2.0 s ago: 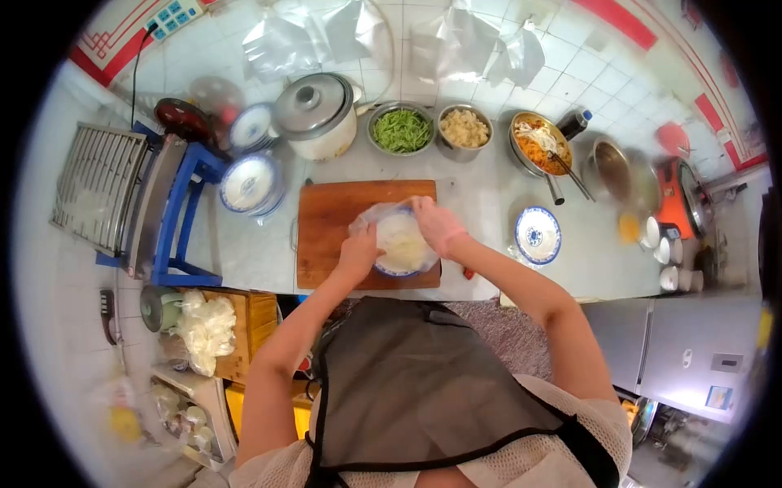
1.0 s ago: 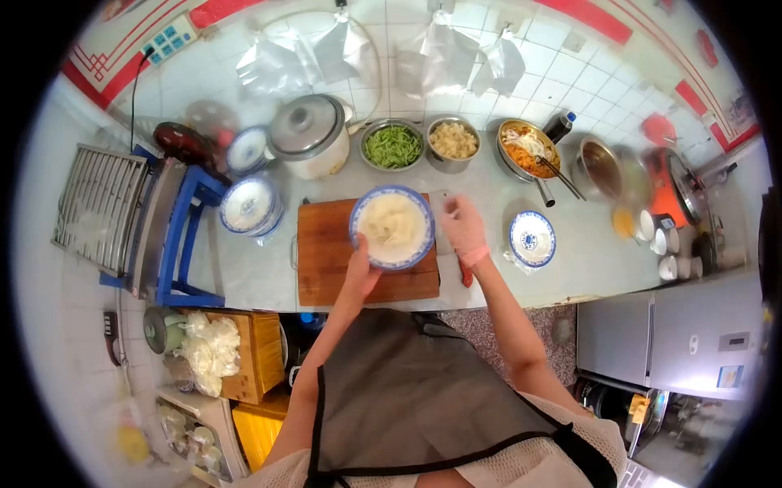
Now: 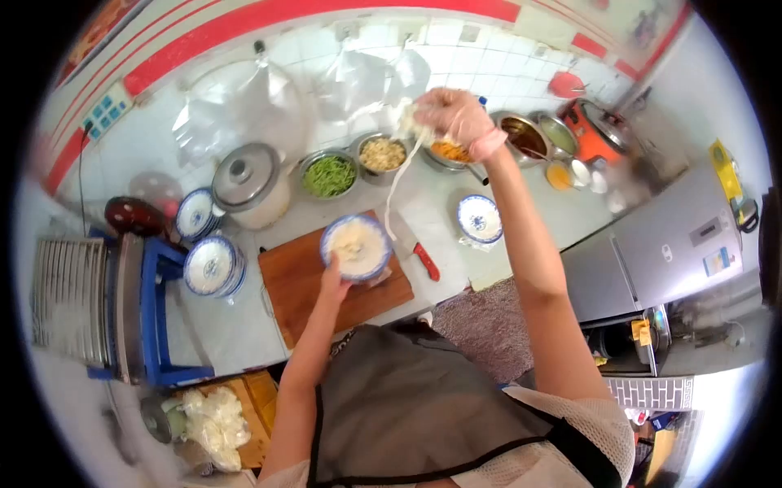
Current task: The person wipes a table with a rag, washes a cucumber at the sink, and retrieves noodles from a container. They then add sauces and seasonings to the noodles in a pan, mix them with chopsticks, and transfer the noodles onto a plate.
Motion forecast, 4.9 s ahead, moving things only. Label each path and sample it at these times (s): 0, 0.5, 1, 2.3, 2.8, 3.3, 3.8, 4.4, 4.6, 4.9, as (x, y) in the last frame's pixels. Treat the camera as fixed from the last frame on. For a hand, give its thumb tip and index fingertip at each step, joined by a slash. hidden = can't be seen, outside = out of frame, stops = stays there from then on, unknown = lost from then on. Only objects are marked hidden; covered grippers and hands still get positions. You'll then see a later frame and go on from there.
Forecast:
blue-rimmed bowl lined with plastic: (356, 248) (318, 265) (328, 259) stops
handful of white noodles: (407, 126) (464, 121) (460, 135) (576, 139) (578, 144) (586, 148) (591, 164) (589, 155) (579, 158) (538, 166)
steel pan with handle: (450, 149) (450, 149) (452, 143) (569, 146) (571, 151) (577, 153) (584, 168) (582, 162) (571, 165) (530, 176)
small steel ladle: hidden hidden (577, 141) (596, 138) (610, 130) (626, 144) (617, 160) (625, 134) (597, 141) (600, 143)
left hand: (332, 252)/(346, 249) (311, 281)/(297, 281) (469, 160)/(472, 165) (589, 164)/(591, 170) (588, 168)/(590, 173) (592, 170)/(593, 175) (597, 185)/(598, 190) (595, 180)/(596, 186) (587, 187)/(590, 193) (557, 201)/(561, 207)
right hand: (418, 115)/(420, 109) (477, 90)/(476, 88) (554, 217)/(550, 222) (586, 143)/(583, 144) (608, 139)/(603, 138) (617, 161)/(614, 156) (608, 177)/(605, 175) (619, 165)/(616, 159) (592, 157)/(589, 153) (574, 200)/(572, 186)

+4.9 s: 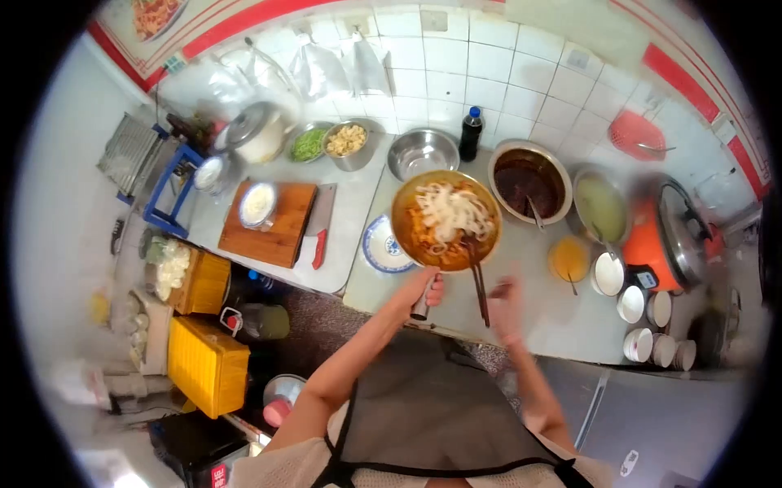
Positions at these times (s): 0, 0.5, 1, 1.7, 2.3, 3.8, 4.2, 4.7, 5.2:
handful of white noodles: (453, 211) (385, 209) (367, 241) hidden hidden hidden hidden hidden hidden
steel pan with handle: (446, 221) (385, 220) (364, 223) (377, 229) (382, 220) (439, 213) (448, 220) (455, 226) (453, 226)
pair of long dark chopsticks: (479, 282) (450, 194) (416, 215) (441, 208) (452, 223) (486, 287) stops
steel chili oil ladle: (533, 210) (533, 210) (533, 210) (533, 210) (533, 210) (524, 195) (511, 202) (526, 214) (532, 197)
left hand: (440, 269)/(439, 280) (393, 266)/(393, 275) (377, 264)/(380, 272) (384, 270)/(387, 277) (393, 265)/(396, 272) (429, 260)/(426, 274) (438, 264)/(431, 279) stops
right hand: (497, 290)/(512, 271) (430, 190)/(427, 193) (399, 211)/(397, 215) (418, 210)/(415, 212) (439, 212)/(431, 211) (526, 211)/(529, 208) (522, 233)/(521, 220) (557, 238)/(549, 232) (543, 228)/(545, 221)

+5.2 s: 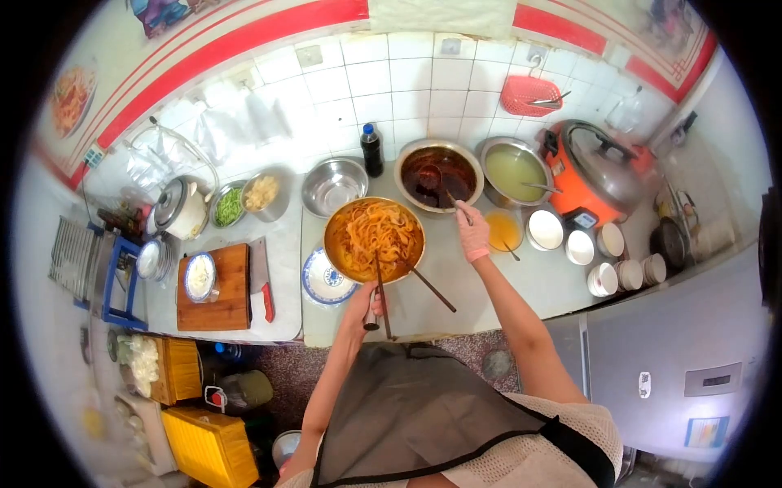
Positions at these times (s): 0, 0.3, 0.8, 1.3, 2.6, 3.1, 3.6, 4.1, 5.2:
steel pan with handle: (374, 240) (376, 225) (395, 200) (365, 226) (299, 280) (290, 280) (288, 280) (297, 269) (276, 272)
pair of long dark chopsticks: (407, 290) (407, 290) (407, 290) (407, 290) (323, 240) (322, 239) (329, 240) (331, 247) (313, 220)
steel chili oil ladle: (442, 188) (436, 173) (422, 181) (447, 200) stops
left hand: (376, 281)/(375, 293) (378, 263)/(379, 274) (394, 237)/(392, 249) (369, 265)/(370, 279) (323, 310)/(327, 315) (318, 310)/(323, 316) (320, 310)/(325, 315) (323, 305)/(330, 311) (297, 305)/(302, 311)
right hand: (460, 212)/(460, 205) (465, 208)/(463, 199) (465, 227)/(458, 212) (432, 253)/(437, 234) (329, 243)/(329, 245) (331, 236)/(330, 241) (335, 239)/(333, 244) (342, 232)/(335, 239) (326, 212)/(329, 223)

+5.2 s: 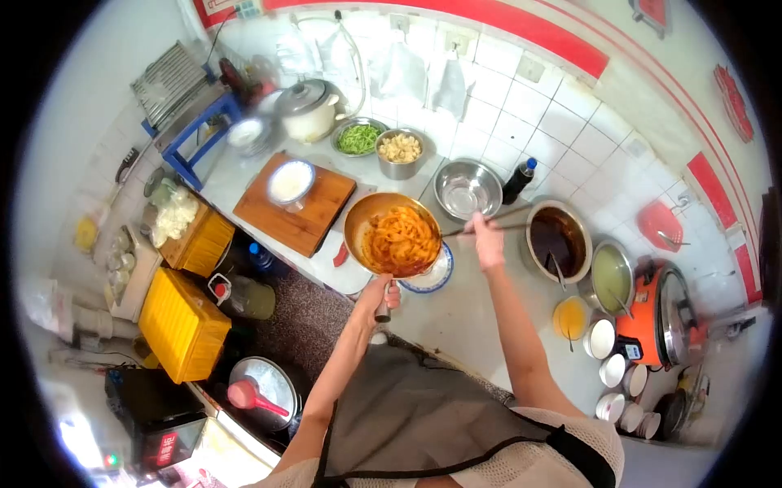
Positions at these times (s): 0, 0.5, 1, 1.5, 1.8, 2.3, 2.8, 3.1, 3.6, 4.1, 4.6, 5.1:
steel pan with handle: (392, 234) (407, 240) (390, 240) (404, 240) (402, 241) (409, 244) (403, 241) (409, 243) (379, 235) (400, 244) (398, 244) (404, 240)
pair of long dark chopsticks: (485, 224) (457, 239) (455, 230) (476, 256) (491, 233) (442, 165) (462, 248) (483, 239) (460, 268) (466, 253) (477, 245) (484, 236)
left hand: (391, 277)/(393, 285) (402, 283)/(403, 292) (397, 287)/(399, 295) (405, 287)/(406, 295) (401, 288)/(402, 296) (402, 292)/(401, 301) (401, 279)/(402, 288) (402, 287)/(403, 296) (384, 280)/(386, 289) (409, 294)/(411, 302) (399, 293)/(401, 305) (395, 285)/(394, 292)
right hand: (472, 215)/(467, 225) (438, 230)/(435, 231) (430, 229)/(430, 231) (469, 242)/(454, 245) (475, 223)/(462, 231) (430, 159)/(430, 167) (455, 237)/(448, 239) (472, 226)/(461, 230) (432, 263)/(430, 262) (461, 238)/(443, 242) (474, 230)/(456, 237) (479, 223)/(464, 231)

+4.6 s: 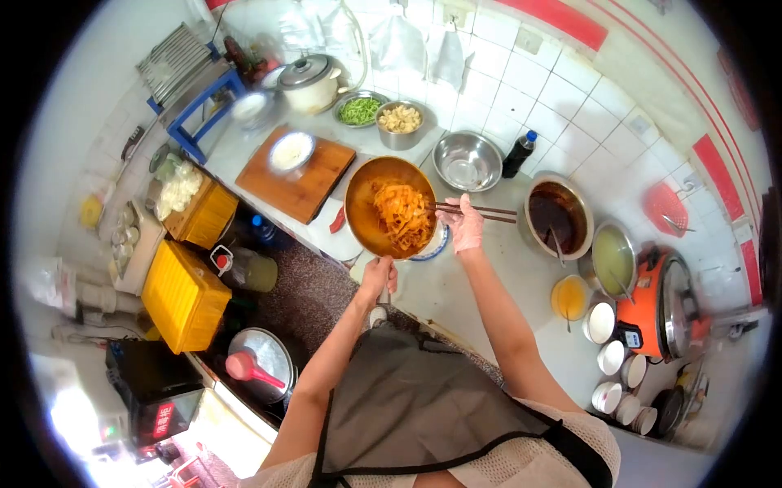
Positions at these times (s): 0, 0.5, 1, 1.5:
steel pan with handle: (390, 207) (397, 205) (409, 203) (399, 198)
pair of long dark chopsticks: (472, 212) (478, 203) (488, 200) (480, 196)
left hand: (389, 257)/(391, 269) (387, 250)/(386, 256) (387, 246)/(382, 240) (385, 247)/(380, 246)
right hand: (468, 195)/(449, 202) (473, 188)/(457, 196) (479, 187)/(464, 197) (466, 185)/(458, 196)

